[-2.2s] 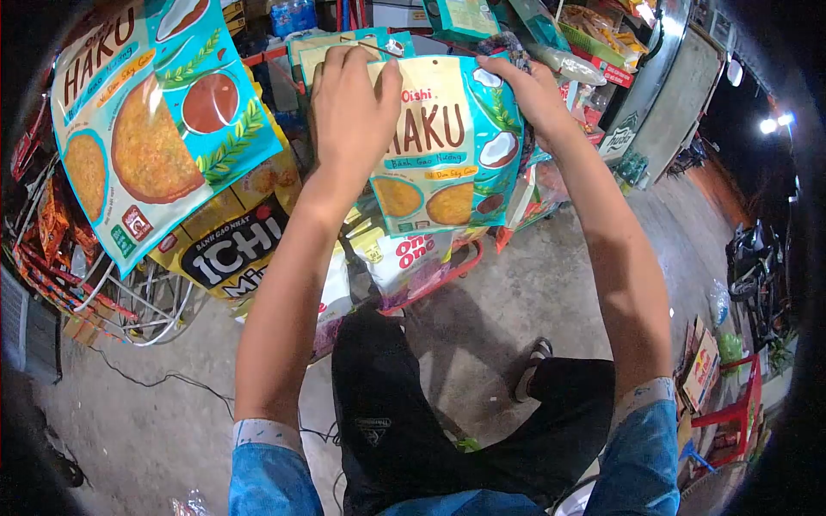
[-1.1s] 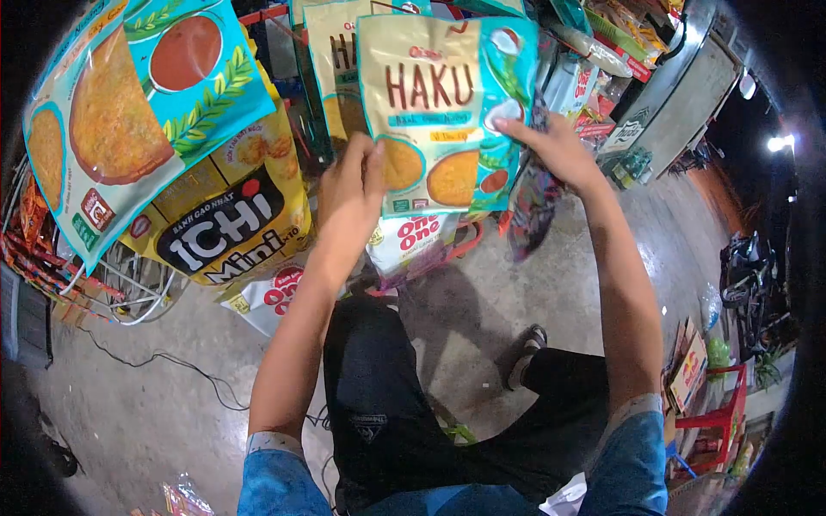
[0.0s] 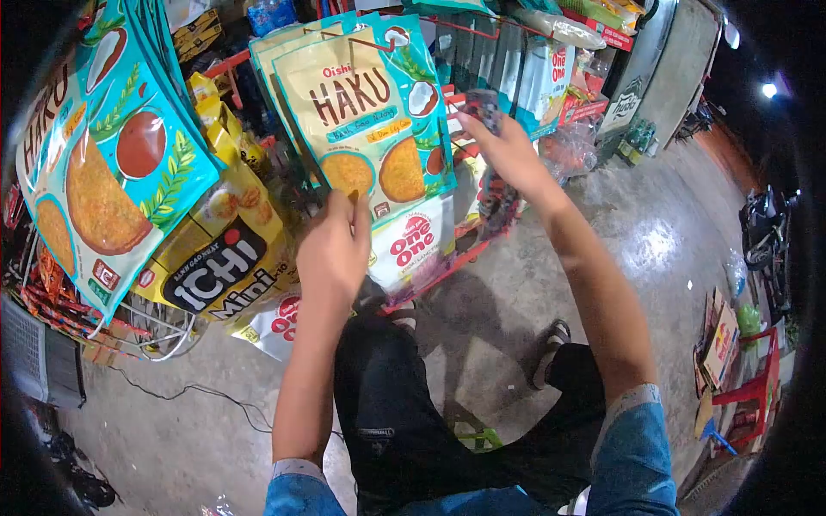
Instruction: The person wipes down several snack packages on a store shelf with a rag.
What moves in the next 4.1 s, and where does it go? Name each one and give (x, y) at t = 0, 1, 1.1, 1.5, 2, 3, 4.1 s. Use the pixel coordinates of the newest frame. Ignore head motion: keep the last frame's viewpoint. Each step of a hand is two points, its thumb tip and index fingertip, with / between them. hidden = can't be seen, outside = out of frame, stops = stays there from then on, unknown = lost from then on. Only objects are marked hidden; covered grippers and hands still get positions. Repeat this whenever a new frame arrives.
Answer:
teal and cream Haku snack bag: outside outside outside outside outside outside (691, 17)
multicolored checkered rag: (493, 174) (583, 248) (585, 248) (588, 292) (589, 281) (672, 177) (717, 164)
left hand: (368, 206)/(351, 213) (566, 162)/(562, 148) (546, 63)/(537, 52) outside outside outside (698, 8)/outside
right hand: (464, 116)/(464, 121) (583, 243)/(595, 209) (591, 235)/(598, 213) (599, 252)/(603, 255) (598, 254)/(598, 240) (717, 160)/(688, 141) (743, 112)/(720, 77)

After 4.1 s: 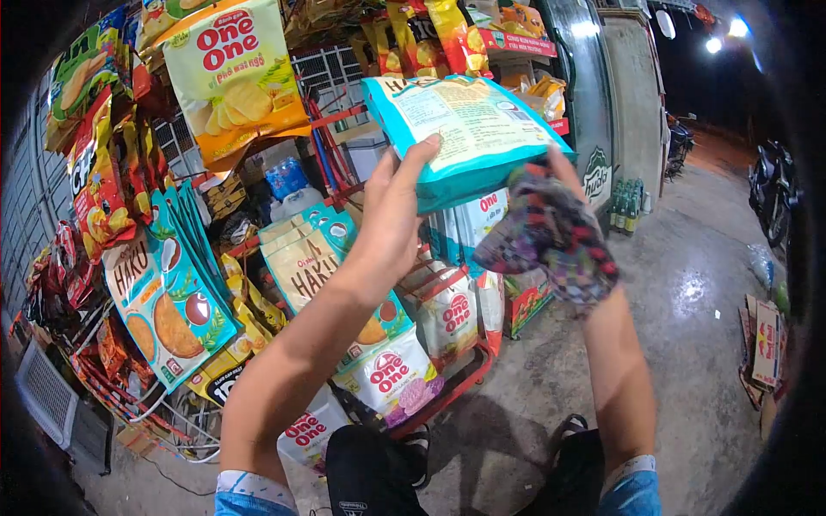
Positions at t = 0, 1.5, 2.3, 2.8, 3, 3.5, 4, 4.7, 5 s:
teal and cream Haku snack bag: (462, 132) (491, 307) (486, 324) (487, 340) (478, 339) (379, 374) (381, 445) (392, 461) (391, 461)
multicolored checkered rag: (552, 235) (554, 363) (510, 308) (528, 331) (523, 333) (400, 343) (397, 433) (393, 437) (384, 429)
left hand: (432, 138)/(435, 132) (474, 334)/(472, 316) (484, 331)/(470, 310) (489, 343)/(470, 315) (481, 341)/(456, 306) (370, 359)/(349, 323) (373, 437)/(364, 406) (407, 502)/(405, 475) (412, 505)/(405, 472)
right hand: (557, 164)/(533, 149) (552, 300)/(551, 302) (508, 305)/(517, 277) (529, 302)/(543, 282) (524, 304)/(530, 289) (400, 316)/(397, 295) (387, 406)/(391, 384) (409, 463)/(390, 437) (400, 442)/(381, 422)

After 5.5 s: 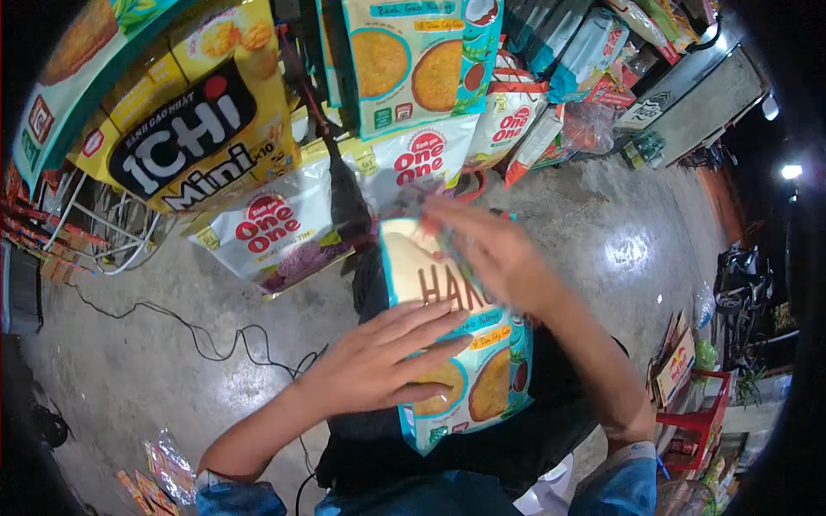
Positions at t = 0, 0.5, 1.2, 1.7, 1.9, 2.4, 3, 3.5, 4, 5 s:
teal and cream Haku snack bag: (458, 329) (443, 339) (438, 341) (428, 344) (428, 345) (419, 333) (433, 338) (428, 344) (433, 337) (425, 339)
multicolored checkered rag: (432, 222) (402, 247) (415, 244) (484, 250) (476, 254) (402, 158) (391, 249) (407, 239) (435, 184) (496, 260)
left hand: (444, 394)/(467, 344) (414, 392)/(449, 343) (406, 395)/(435, 344) (390, 400)/(426, 360) (386, 406)/(414, 357) (417, 391)/(428, 332) (425, 399)/(442, 338) (418, 395)/(440, 332) (425, 396)/(445, 335) (416, 400)/(441, 336)
right hand: (457, 261)/(424, 226) (428, 286)/(390, 254) (394, 293)/(370, 268) (498, 249)/(483, 243) (495, 237)/(474, 234) (389, 239)/(374, 217) (387, 287)/(375, 267) (455, 271)/(447, 262) (460, 255)/(446, 236) (493, 279)/(491, 277)

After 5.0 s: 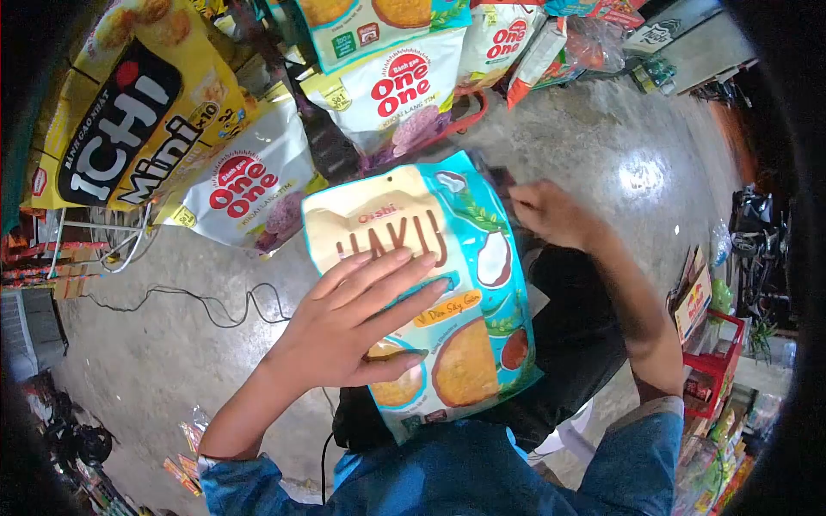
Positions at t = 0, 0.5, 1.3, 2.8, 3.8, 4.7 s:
teal and cream Haku snack bag: (419, 294) (439, 283) (452, 258) (416, 261) (688, 157) (573, 115)
multicolored checkered rag: (501, 191) (448, 205) (416, 143) (390, 134) (738, 117) (616, 110)
left hand: (416, 364)/(437, 290) (437, 308)/(440, 229) (424, 253)/(421, 203) (396, 270)/(326, 175) (660, 229)/(688, 88) (540, 79)/(552, 74)
right hand: (499, 213)/(497, 210) (484, 293)/(474, 264) (442, 172)/(436, 134) (408, 154)/(398, 131) (715, 148)/(716, 121) (586, 145)/(591, 58)

